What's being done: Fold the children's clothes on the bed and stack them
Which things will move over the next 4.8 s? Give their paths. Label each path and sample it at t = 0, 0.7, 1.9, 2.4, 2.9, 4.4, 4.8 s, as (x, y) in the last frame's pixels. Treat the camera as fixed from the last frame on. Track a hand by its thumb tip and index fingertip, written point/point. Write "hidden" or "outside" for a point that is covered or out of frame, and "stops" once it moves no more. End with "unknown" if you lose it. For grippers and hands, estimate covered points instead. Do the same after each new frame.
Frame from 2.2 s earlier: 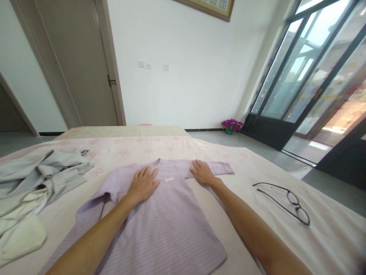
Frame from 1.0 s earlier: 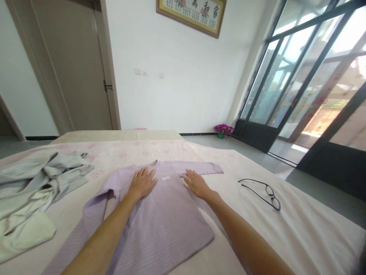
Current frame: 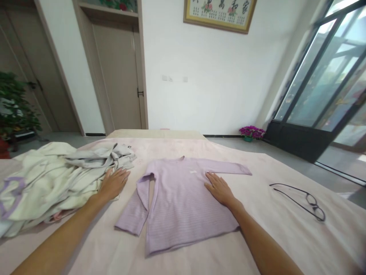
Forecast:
left hand: (125, 179)/(130, 175) (134, 201)/(128, 202) (114, 161)/(115, 158) (144, 174)/(142, 169) (139, 166)/(139, 166) (161, 206)/(162, 191) (154, 269)/(172, 239)
right hand: (205, 184)/(206, 175) (206, 184)/(207, 175) (205, 183)/(206, 175) (205, 184)/(207, 175) (206, 184)/(207, 175) (210, 190)/(209, 179) (229, 203)/(219, 193)

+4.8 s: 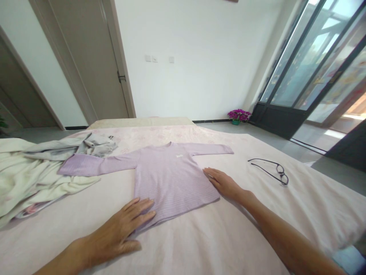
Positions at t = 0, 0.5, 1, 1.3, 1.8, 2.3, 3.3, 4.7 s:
lilac long-sleeved shirt: (169, 178) (169, 169) (167, 167) (170, 167) stops
left hand: (140, 241)/(155, 214) (133, 181)/(136, 184) (142, 167)/(142, 164) (155, 167)/(156, 166) (154, 166)/(153, 167) stops
right hand: (210, 179)/(202, 172) (205, 165)/(203, 167) (192, 155)/(189, 153) (188, 158)/(185, 157) (187, 156)/(186, 158) (186, 155)/(186, 156) (188, 155)/(190, 156) (191, 156)/(194, 158)

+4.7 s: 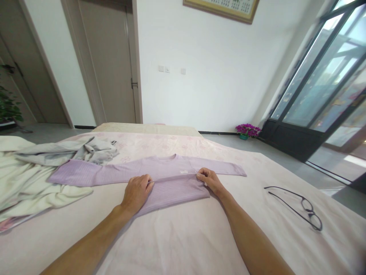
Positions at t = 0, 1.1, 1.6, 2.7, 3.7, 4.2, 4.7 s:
lilac long-sleeved shirt: (173, 183) (170, 196) (169, 201) (166, 197) stops
left hand: (152, 182)/(150, 185) (144, 249)/(146, 254) (149, 263)/(142, 268) (175, 256)/(193, 251) (178, 258)/(193, 254) stops
right hand: (197, 176)/(200, 178) (221, 224)/(222, 224) (227, 236)/(226, 238) (190, 199)/(184, 195) (179, 182)/(179, 171) (172, 177)/(176, 167) (176, 176)/(180, 167)

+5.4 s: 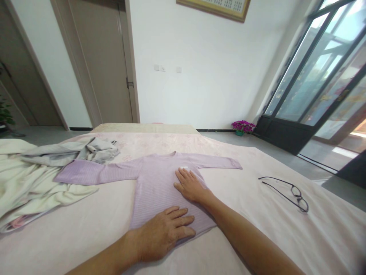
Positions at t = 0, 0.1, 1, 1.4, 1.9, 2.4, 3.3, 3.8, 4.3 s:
left hand: (183, 241)/(196, 236) (183, 241)/(196, 235) (182, 240)/(197, 234) (182, 240)/(197, 234) (182, 239)/(196, 234) (182, 237)/(195, 233) (163, 203)/(162, 187) (156, 184)/(152, 173) (158, 174)/(155, 164)
right hand: (175, 185)/(176, 172) (179, 181)/(181, 170) (191, 177)/(190, 169) (196, 176)/(196, 168) (187, 184)/(187, 173) unknown

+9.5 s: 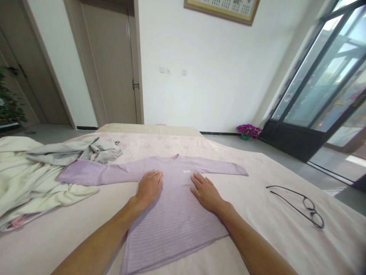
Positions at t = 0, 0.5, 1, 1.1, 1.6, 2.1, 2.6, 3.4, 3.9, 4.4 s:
left hand: (162, 179)/(164, 175) (169, 186)/(168, 175) (151, 175)/(146, 167) (149, 174)/(144, 166) (134, 169)/(135, 167) (124, 170)/(124, 165) (125, 170)/(126, 165) (125, 170)/(123, 168) stops

